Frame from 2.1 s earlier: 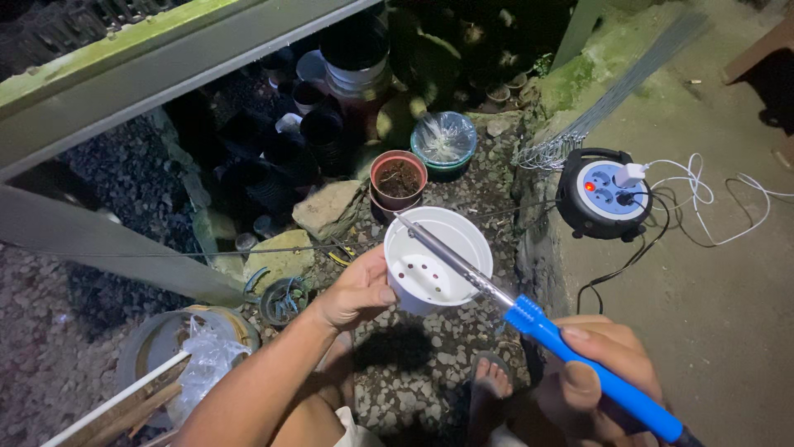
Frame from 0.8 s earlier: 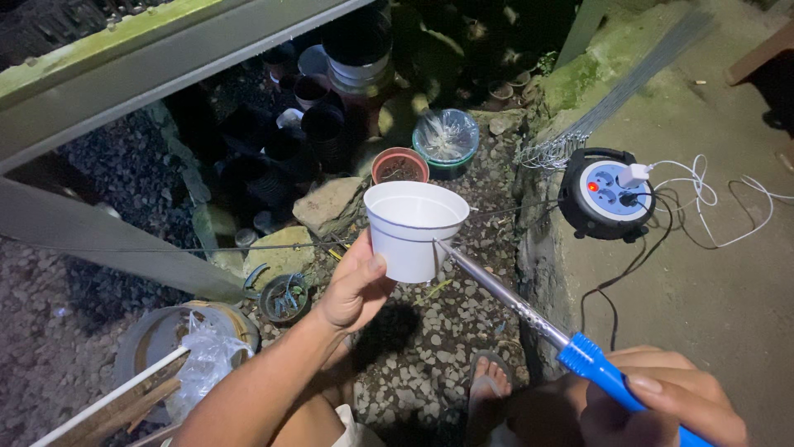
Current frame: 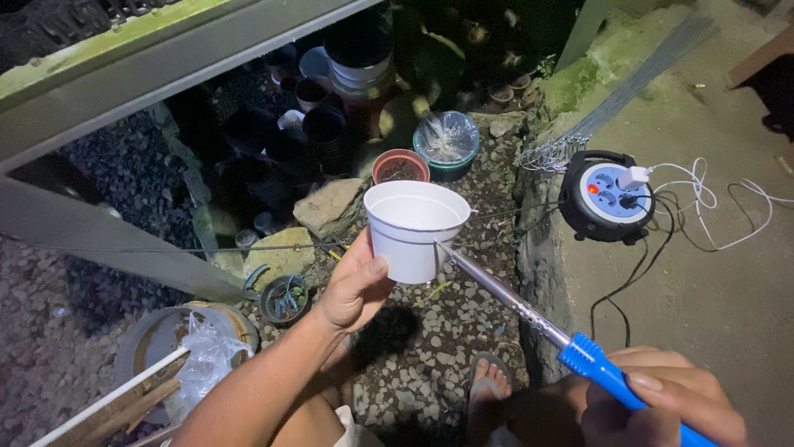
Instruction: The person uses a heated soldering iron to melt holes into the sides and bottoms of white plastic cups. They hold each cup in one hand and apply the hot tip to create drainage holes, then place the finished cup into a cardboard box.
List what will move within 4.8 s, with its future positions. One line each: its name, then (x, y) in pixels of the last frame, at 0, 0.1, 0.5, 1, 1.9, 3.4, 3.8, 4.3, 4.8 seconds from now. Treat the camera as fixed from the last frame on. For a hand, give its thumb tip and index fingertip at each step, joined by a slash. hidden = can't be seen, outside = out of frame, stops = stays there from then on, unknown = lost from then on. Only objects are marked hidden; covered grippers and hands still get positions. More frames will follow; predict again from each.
white plastic cup: (414, 231) (414, 230) (412, 230) (411, 226) (433, 207) (481, 208) (489, 231) (485, 220) (456, 197)
blue-handled soldering iron: (583, 358) (583, 357) (581, 354) (578, 348) (597, 324) (696, 226) (635, 219) (624, 229) (639, 365)
left hand: (382, 264)/(401, 210) (382, 264)/(401, 210) (384, 264)/(400, 208) (387, 261)/(396, 203) (404, 236)/(417, 191) (429, 208)/(476, 205) (441, 222)/(493, 224) (433, 216)/(483, 214) (406, 203)/(464, 199)
right hand: (601, 356)/(647, 363) (599, 357)/(647, 361) (605, 366)/(645, 363) (638, 387)/(640, 364) (655, 364)/(649, 348) (779, 257)/(736, 241) (718, 229)/(674, 220) (696, 240)/(666, 228) (716, 417)/(717, 394)

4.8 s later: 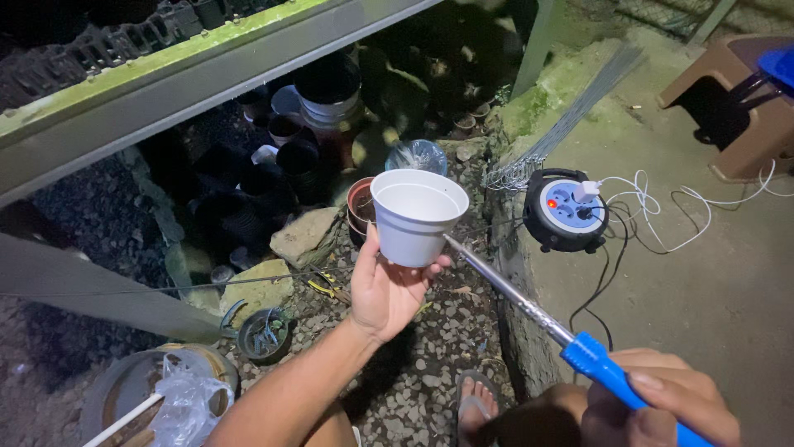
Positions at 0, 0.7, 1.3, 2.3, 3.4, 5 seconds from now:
white plastic cup: (417, 217) (418, 221) (420, 220) (418, 218) (375, 209) outside
blue-handled soldering iron: (586, 356) (571, 345) (571, 346) (564, 340) (609, 238) hidden
left hand: (370, 226)/(424, 219) (369, 231)/(422, 217) (370, 230)/(423, 217) (370, 228)/(418, 214) (352, 230)/(370, 208) outside
right hand: (651, 395)/(651, 375) (622, 391)/(626, 363) (622, 389)/(629, 364) (608, 377)/(614, 362) (662, 261)/(637, 251) unknown

